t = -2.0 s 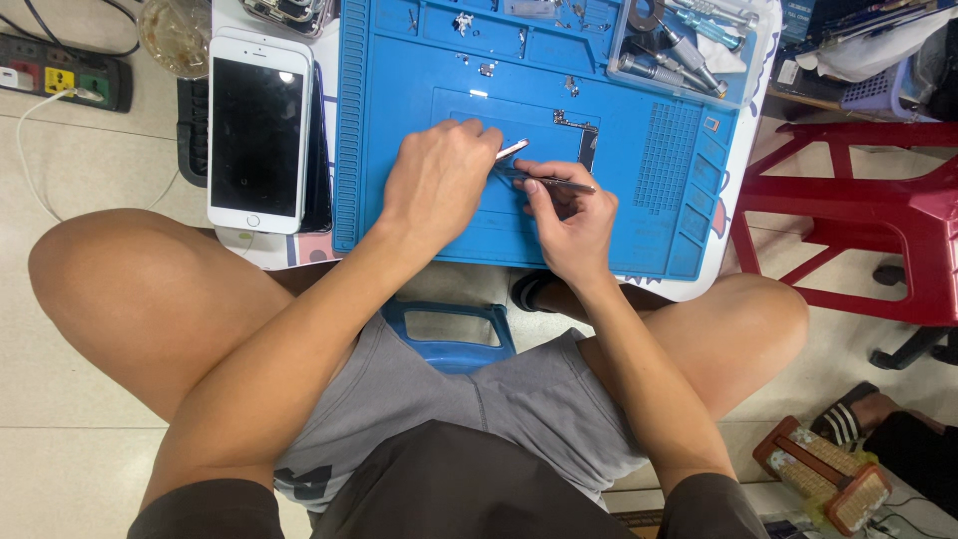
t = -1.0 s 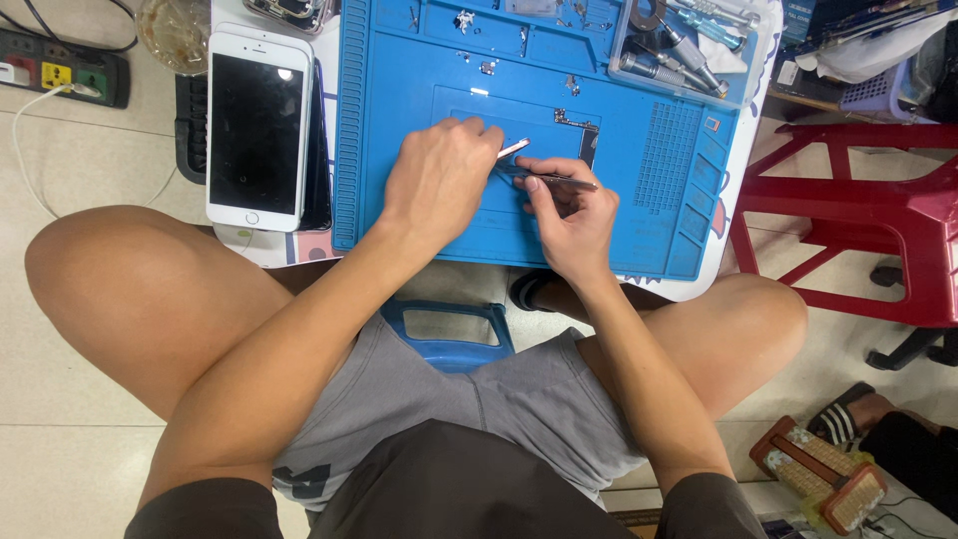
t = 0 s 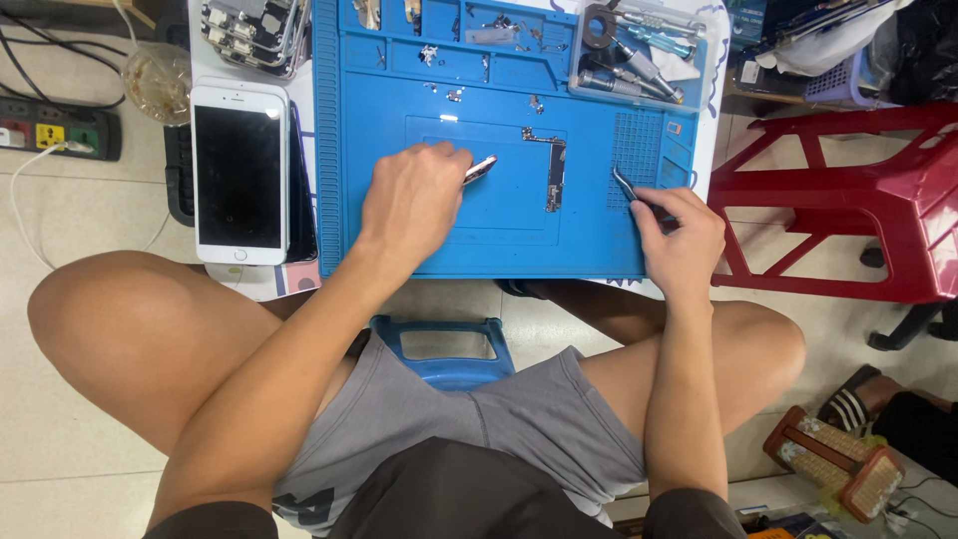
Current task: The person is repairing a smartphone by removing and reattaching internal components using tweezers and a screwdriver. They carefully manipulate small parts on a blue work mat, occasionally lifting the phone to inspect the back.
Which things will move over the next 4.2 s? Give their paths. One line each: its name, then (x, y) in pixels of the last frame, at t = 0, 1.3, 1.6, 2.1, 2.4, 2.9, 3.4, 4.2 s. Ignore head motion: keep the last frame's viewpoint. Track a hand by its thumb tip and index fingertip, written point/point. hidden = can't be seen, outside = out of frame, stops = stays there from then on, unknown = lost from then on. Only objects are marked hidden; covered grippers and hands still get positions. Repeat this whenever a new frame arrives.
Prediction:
thick gray screwdriver: (644, 67) (623, 149) (545, 181) (519, 176) stops
right hand: (637, 197)/(636, 187) (648, 133)/(641, 126) (541, 167)/(553, 170) (510, 170)/(521, 170) (510, 166)/(519, 172) (513, 167)/(525, 174) (507, 167)/(519, 175) (502, 169)/(516, 174)

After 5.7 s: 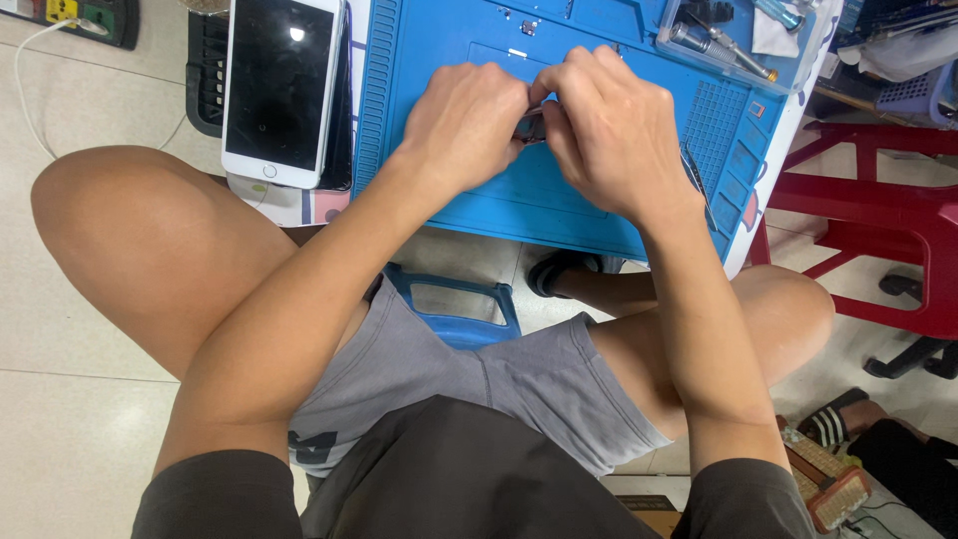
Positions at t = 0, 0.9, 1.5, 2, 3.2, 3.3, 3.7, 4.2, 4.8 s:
rose gold phone housing: (528, 124) (519, 124) (517, 122) (518, 124) (526, 125) (525, 125) (528, 126) (542, 116) (577, 230)
thick gray screwdriver: (542, 123) (542, 121) (539, 121) (536, 122) (540, 125) (539, 125) (545, 128) (714, 199) (679, 229)
left hand: (512, 130)/(501, 121) (512, 140)/(490, 124) (510, 139)/(490, 122) (510, 140)/(487, 126) (516, 136)/(501, 118) (519, 136)/(500, 119) (511, 132)/(501, 122) (550, 138)/(525, 127) (629, 216)/(583, 221)
right hand: (562, 103)/(549, 96) (549, 90)/(549, 81) (554, 86)/(546, 77) (541, 90)/(541, 82) (557, 90)/(541, 95) (545, 88)/(537, 93) (559, 93)/(545, 85) (765, 174)/(756, 167) (656, 215)/(630, 202)

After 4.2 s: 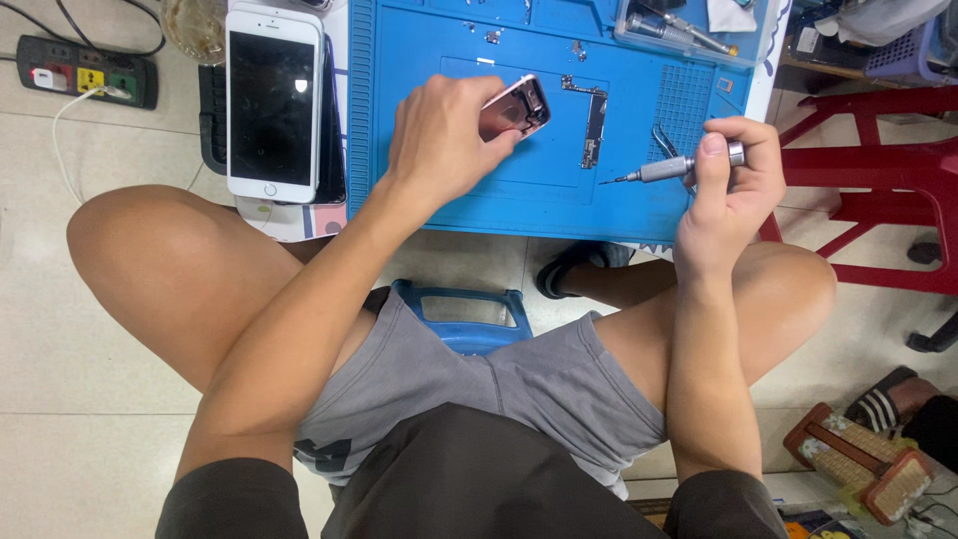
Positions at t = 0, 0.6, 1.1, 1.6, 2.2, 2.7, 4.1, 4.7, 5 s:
rose gold phone housing: (506, 114) (526, 201) (529, 219) (527, 221) (527, 221) (527, 220) (524, 238) (522, 212) (507, 225)
thick gray screwdriver: (674, 168) (641, 196) (623, 227) (619, 234) (617, 235) (617, 234) (636, 201) (591, 184) (569, 196)
left hand: (517, 133)/(492, 125) (573, 181)/(534, 192) (579, 196)/(538, 204) (563, 174)/(571, 183) (564, 173)/(532, 217) (560, 167)/(522, 217) (576, 179)/(548, 220) (549, 158)/(531, 191) (527, 170)/(518, 204)
right hand: (715, 137)/(708, 132) (614, 186)/(592, 178) (568, 213)/(568, 221) (565, 218)/(565, 231) (563, 218)/(562, 232) (561, 218)/(560, 233) (582, 190)/(575, 178) (561, 190)/(565, 148) (540, 198)/(539, 158)

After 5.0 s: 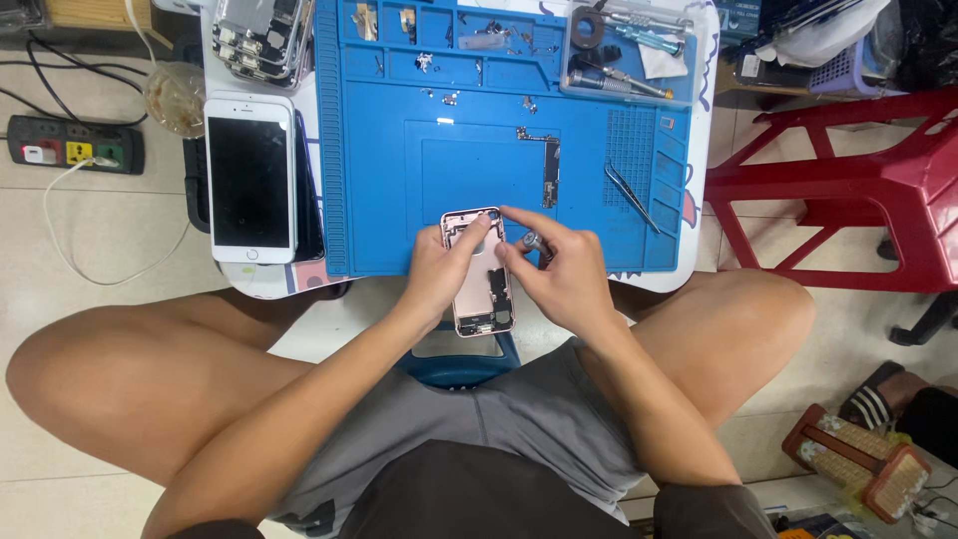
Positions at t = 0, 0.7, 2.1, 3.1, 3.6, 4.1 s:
rose gold phone housing: (477, 271) (493, 216) stops
thick gray screwdriver: (528, 244) (528, 196) (647, 55) (632, 61) stops
slim silver screwdriver: hidden hidden hidden (696, 16) (596, 164) (596, 160)
left hand: (492, 220)/(487, 251) (477, 219)/(462, 164) (502, 230)/(500, 173) (514, 212)/(503, 167) stops
right hand: (504, 246)/(500, 211) (520, 196)/(518, 164) (640, 48)/(641, 47) (717, 13)/(720, 8) (598, 179)/(605, 155) (609, 168)/(608, 158)

